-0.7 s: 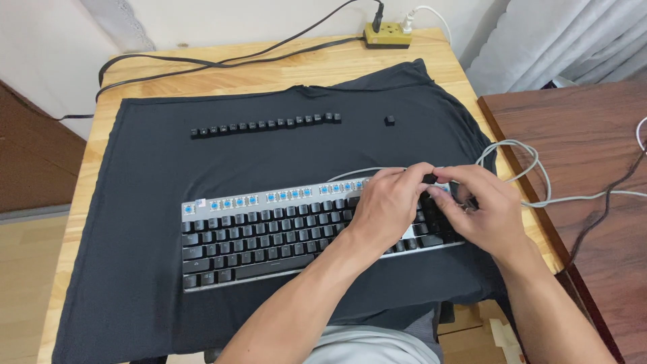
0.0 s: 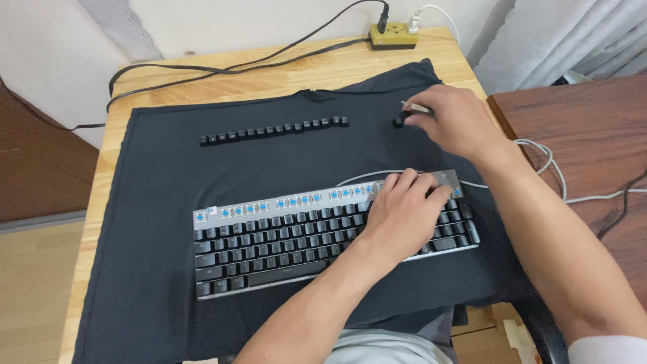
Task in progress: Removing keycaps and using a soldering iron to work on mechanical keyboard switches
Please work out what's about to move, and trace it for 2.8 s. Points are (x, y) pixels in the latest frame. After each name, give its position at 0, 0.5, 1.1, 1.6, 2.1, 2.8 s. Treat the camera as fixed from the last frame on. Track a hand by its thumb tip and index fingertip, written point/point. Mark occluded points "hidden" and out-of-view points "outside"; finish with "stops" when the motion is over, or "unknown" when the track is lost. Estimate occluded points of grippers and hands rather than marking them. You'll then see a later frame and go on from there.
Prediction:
metal keycap puller: (418, 107) (395, 115) (427, 94) (491, 154) (482, 163) (461, 196)
left hand: (437, 198)/(447, 194) (436, 199)/(444, 193) (440, 199)/(439, 191) (425, 200)/(433, 190) stops
right hand: (411, 116)/(409, 106) (392, 124)/(391, 116) (429, 112)/(418, 88) (465, 166)/(462, 159) (448, 177)/(450, 170) (438, 195)/(440, 192)

